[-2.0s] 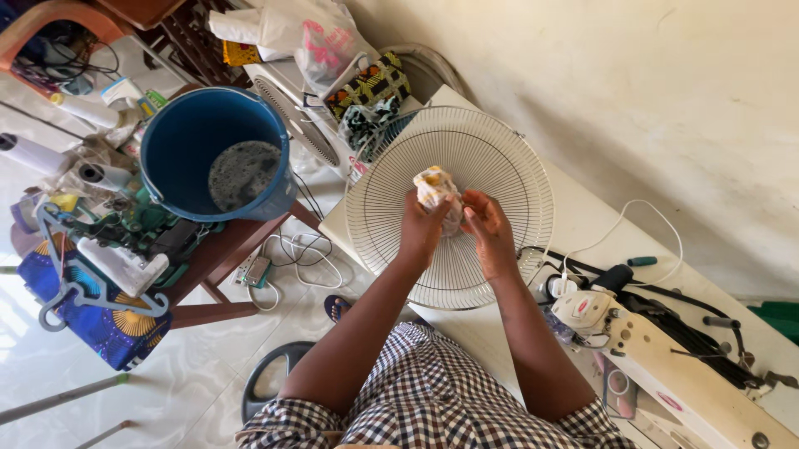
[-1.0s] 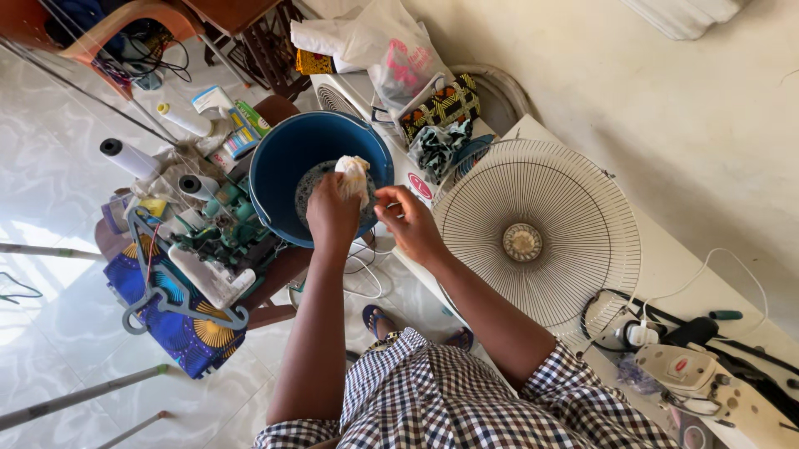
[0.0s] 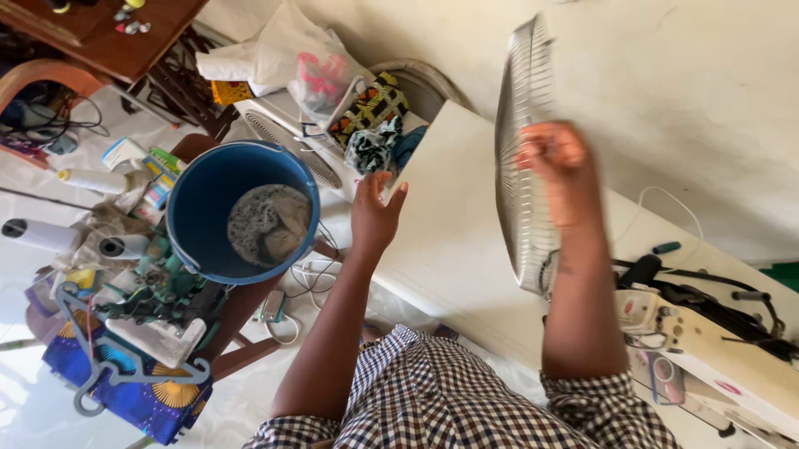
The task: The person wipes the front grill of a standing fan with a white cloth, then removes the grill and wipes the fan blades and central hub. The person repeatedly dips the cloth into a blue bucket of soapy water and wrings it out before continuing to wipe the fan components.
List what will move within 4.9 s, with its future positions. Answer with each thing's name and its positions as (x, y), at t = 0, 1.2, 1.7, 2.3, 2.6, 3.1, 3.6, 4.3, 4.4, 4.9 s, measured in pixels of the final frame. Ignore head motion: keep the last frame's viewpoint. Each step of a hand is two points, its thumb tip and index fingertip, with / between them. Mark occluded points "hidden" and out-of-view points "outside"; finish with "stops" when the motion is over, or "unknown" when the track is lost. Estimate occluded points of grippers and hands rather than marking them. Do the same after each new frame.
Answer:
round wire fan grill: (524, 160) (468, 215) (467, 221) (472, 230) (463, 239) (441, 276) (441, 276) hidden hidden hidden
left hand: (404, 189)/(387, 179) (368, 236)/(378, 252) (364, 231)/(374, 247) (384, 249)/(371, 264) (371, 279)/(370, 283) (361, 408)/(363, 404) outside outside outside outside
right hand: (526, 149)/(526, 141) (571, 253)/(547, 259) (547, 271)/(546, 280) (509, 251)/(527, 236) (463, 267)/(473, 241) (391, 427)/(367, 410) outside outside outside outside

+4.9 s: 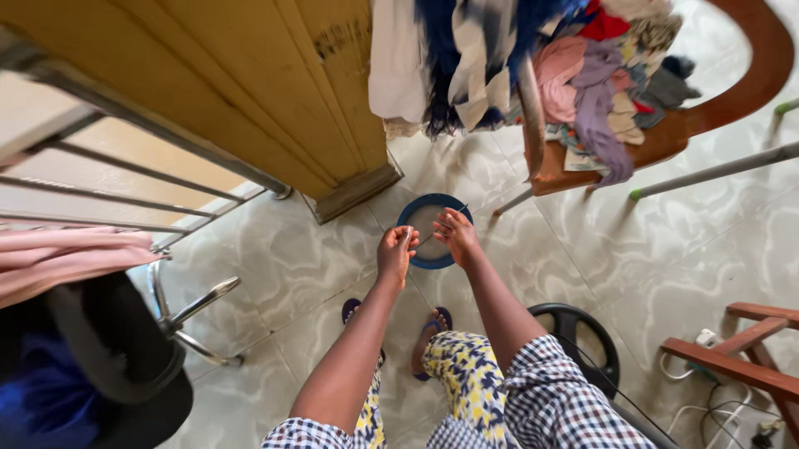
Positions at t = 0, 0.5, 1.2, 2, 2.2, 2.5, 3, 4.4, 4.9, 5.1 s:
white and yellow cloth: hidden hidden (407, 210) (421, 198) (419, 196) (413, 198) (405, 197) (409, 212) (397, 194) (412, 198)
left hand: (409, 230)/(411, 232) (384, 206)/(388, 212) (397, 194)/(416, 208) (407, 195)/(416, 206) (414, 189)/(426, 195) (413, 196)/(416, 203) (402, 193)/(417, 188) (410, 221)/(410, 218) (402, 200)/(413, 202) (417, 213)/(411, 202)
right hand: (447, 213)/(444, 207) (411, 205)/(426, 202) (408, 209)/(410, 202) (430, 185)/(428, 178) (421, 192)/(423, 183) (418, 193)/(419, 189) (422, 185)/(397, 170) (405, 205)/(410, 201) (426, 196)/(427, 201) (426, 204)/(429, 206)

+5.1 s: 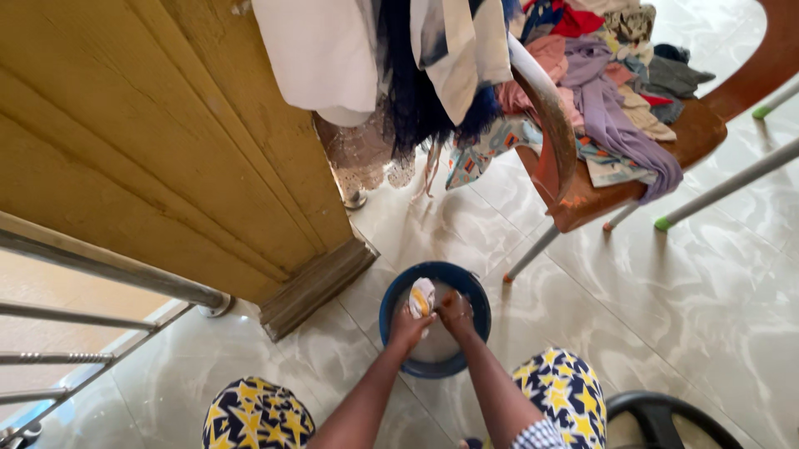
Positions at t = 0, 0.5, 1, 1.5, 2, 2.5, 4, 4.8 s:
white and yellow cloth: (422, 299) (428, 312) (489, 381) outside hidden hidden hidden hidden
left hand: (436, 318)/(422, 304) (446, 338)/(432, 319) (524, 429)/(477, 378) outside unknown
right hand: (441, 300)/(444, 300) (435, 319)/(435, 309) (509, 376)/(492, 377) outside unknown

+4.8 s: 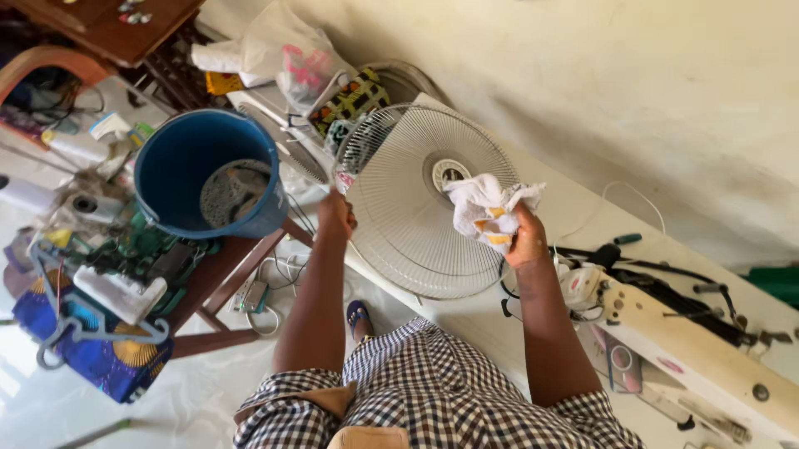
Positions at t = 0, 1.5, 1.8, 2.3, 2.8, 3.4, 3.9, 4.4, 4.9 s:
round wire fan grill: (432, 197) (459, 159) (464, 169) (463, 170) (463, 171) (462, 170) (467, 169) (473, 168) (467, 180)
white and yellow cloth: (489, 210) (464, 174) (467, 177) (471, 124) (476, 92) (481, 86) (488, 88) (497, 132) (460, 104)
left hand: (332, 189)/(342, 201) (396, 132)/(406, 108) (400, 131)/(413, 105) (400, 131)/(412, 108) (400, 130)/(412, 106) (393, 134)/(405, 111) (391, 136)/(400, 115) (393, 145)/(403, 124) (406, 107)/(406, 101)
right hand: (517, 203)/(501, 197) (433, 177)/(446, 161) (436, 183)/(453, 174) (455, 136)/(467, 117) (473, 111)/(481, 87) (477, 106)/(486, 85) (480, 111)/(491, 99) (487, 135)/(501, 121) (437, 112)/(447, 87)

